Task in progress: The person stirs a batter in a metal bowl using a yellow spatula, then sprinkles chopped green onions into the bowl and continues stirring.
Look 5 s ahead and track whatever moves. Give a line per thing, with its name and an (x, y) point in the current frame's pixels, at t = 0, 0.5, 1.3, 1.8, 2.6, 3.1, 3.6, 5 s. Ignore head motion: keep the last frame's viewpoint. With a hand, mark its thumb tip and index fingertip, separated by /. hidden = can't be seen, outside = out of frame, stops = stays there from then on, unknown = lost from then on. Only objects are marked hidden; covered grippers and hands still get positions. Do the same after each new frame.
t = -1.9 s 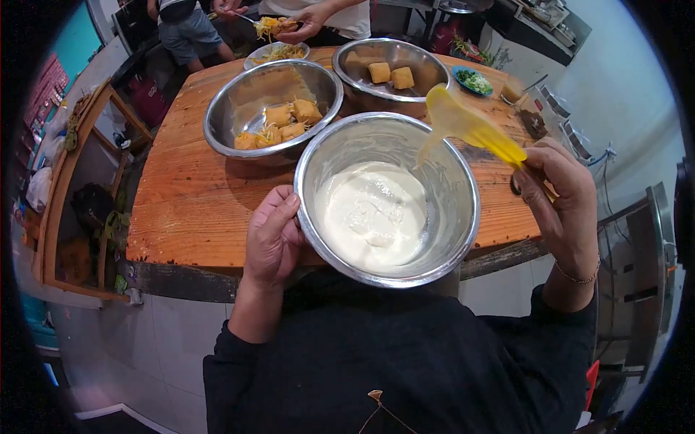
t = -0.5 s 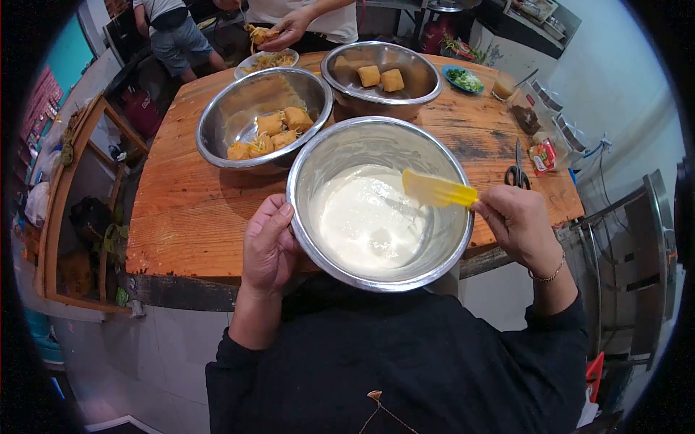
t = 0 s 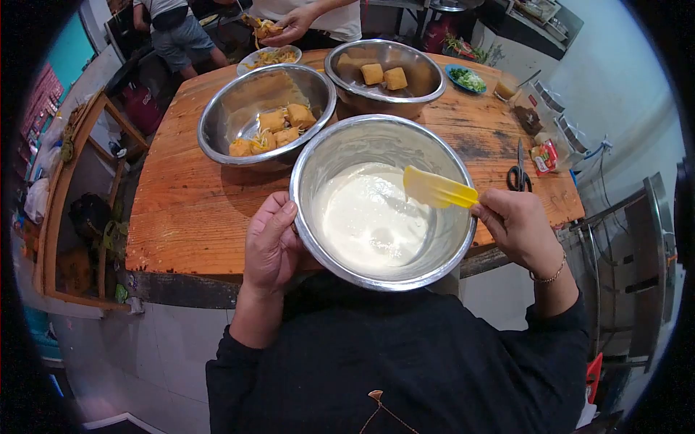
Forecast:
yellow spatula: (457, 194) (458, 197) (346, 177) (348, 175) (418, 188) (449, 202) (429, 258) (360, 184)
left hand: (284, 203)/(296, 196) (283, 204)/(296, 196) (290, 200)/(305, 180) (292, 197)/(302, 179) (288, 202)/(296, 191) stops
right hand: (479, 210)/(491, 211) (478, 209)/(491, 210) (366, 156)/(360, 158) (367, 155)/(374, 156) (455, 200)/(448, 192) (488, 224)/(475, 207) (474, 245)/(461, 243) (386, 201)/(385, 190)

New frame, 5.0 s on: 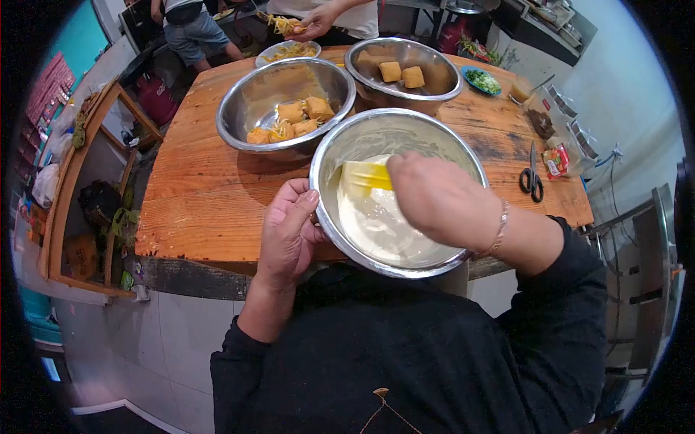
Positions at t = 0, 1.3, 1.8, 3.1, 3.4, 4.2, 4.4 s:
metal bowl of white batter: (391, 197) (399, 192) (399, 191) (402, 191) (407, 184) stops
yellow spatula: (378, 176) (437, 147) (456, 192) (467, 185) stops
left hand: (307, 189)/(316, 182) (309, 188)/(316, 183) (309, 188)/(316, 181) (288, 180)/(335, 169) (289, 175)/(342, 161) (294, 192)/(297, 199) (285, 186)/(290, 185)
right hand: (403, 193)/(403, 182) (459, 121)/(467, 128) (484, 174)/(486, 176) (528, 171)/(493, 153) (519, 169)/(488, 153) (493, 184)/(492, 169) (492, 184)/(492, 169)

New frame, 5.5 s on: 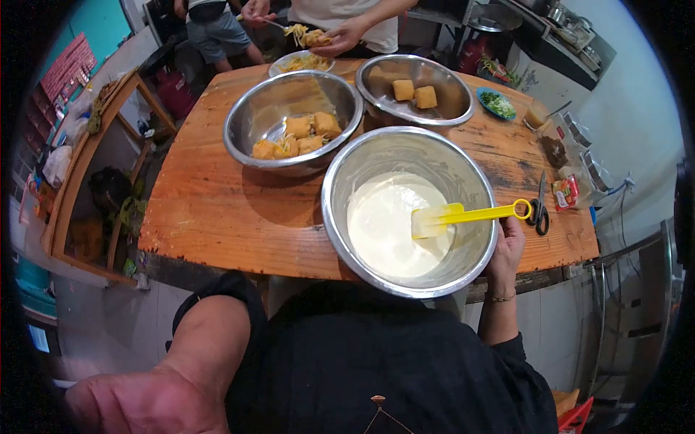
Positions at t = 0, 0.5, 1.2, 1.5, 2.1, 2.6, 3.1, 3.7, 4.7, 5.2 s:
yellow spatula: (467, 217) (467, 217) (467, 217) (467, 217) (467, 217) (435, 240) (450, 187) (424, 225) (418, 163) (433, 233)
right hand: (492, 217)/(489, 206) (492, 215)/(489, 203) (489, 218)/(484, 212) (487, 221)/(481, 214) (522, 205)/(521, 182) (457, 267)/(453, 248) (444, 175)/(456, 169) (439, 205)/(443, 199) (433, 154)/(442, 156) (455, 215)/(451, 208)

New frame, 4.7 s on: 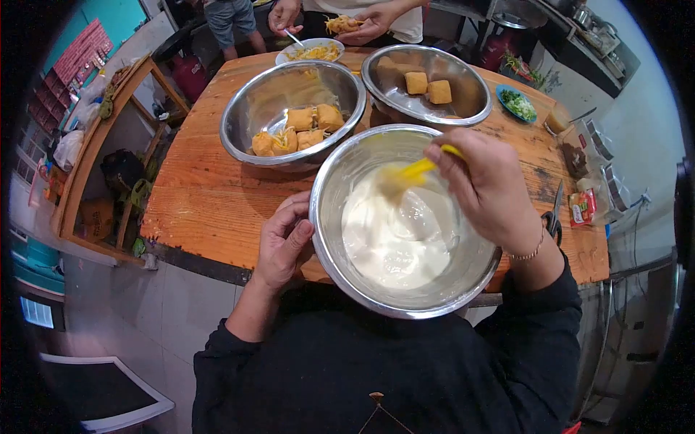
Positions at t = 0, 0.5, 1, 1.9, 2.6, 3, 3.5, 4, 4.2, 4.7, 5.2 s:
yellow spatula: (418, 169) (426, 251) (444, 234) (465, 205) (402, 227) (388, 222) (410, 240) (447, 219) (421, 165) (406, 189) (416, 232)
right hand: (432, 162)/(444, 164) (449, 238)/(447, 228) (464, 201)/(461, 196) (479, 178)/(479, 176) (440, 203)/(436, 194) (423, 213)/(424, 207) (439, 217)/(441, 211) (460, 190)/(463, 187) (439, 164)/(446, 164) (437, 189)/(439, 183) (443, 218)/(442, 206)

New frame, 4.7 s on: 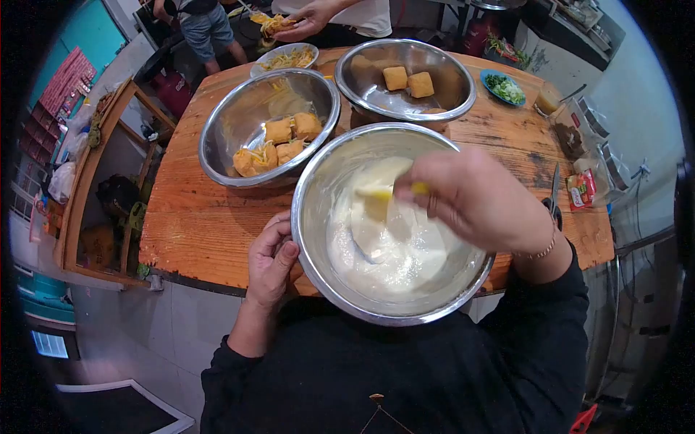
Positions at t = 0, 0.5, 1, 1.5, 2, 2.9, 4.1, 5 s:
yellow spatula: (390, 194) (402, 240) (464, 193) (403, 170) (381, 220) (381, 195) (432, 215) (420, 223)
right hand: (415, 199)/(419, 190) (422, 231)/(421, 217) (469, 179)/(475, 169) (413, 169)/(420, 167) (410, 223)/(415, 213) (405, 210)/(409, 198) (440, 193)/(444, 189) (432, 208)/(436, 199)

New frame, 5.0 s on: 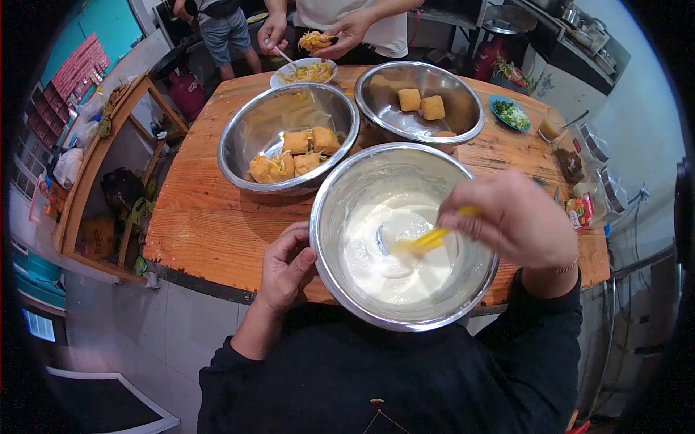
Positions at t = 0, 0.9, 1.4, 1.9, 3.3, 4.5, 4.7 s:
yellow spatula: (433, 235) (413, 252) (415, 256) (416, 259) (388, 233) (452, 191) (383, 224)
right hand: (445, 222)/(448, 215) (433, 250)/(437, 236) (433, 252)/(434, 241) (434, 245)/(437, 238) (413, 239)/(416, 226) (466, 172)/(467, 170) (415, 231)/(416, 221)

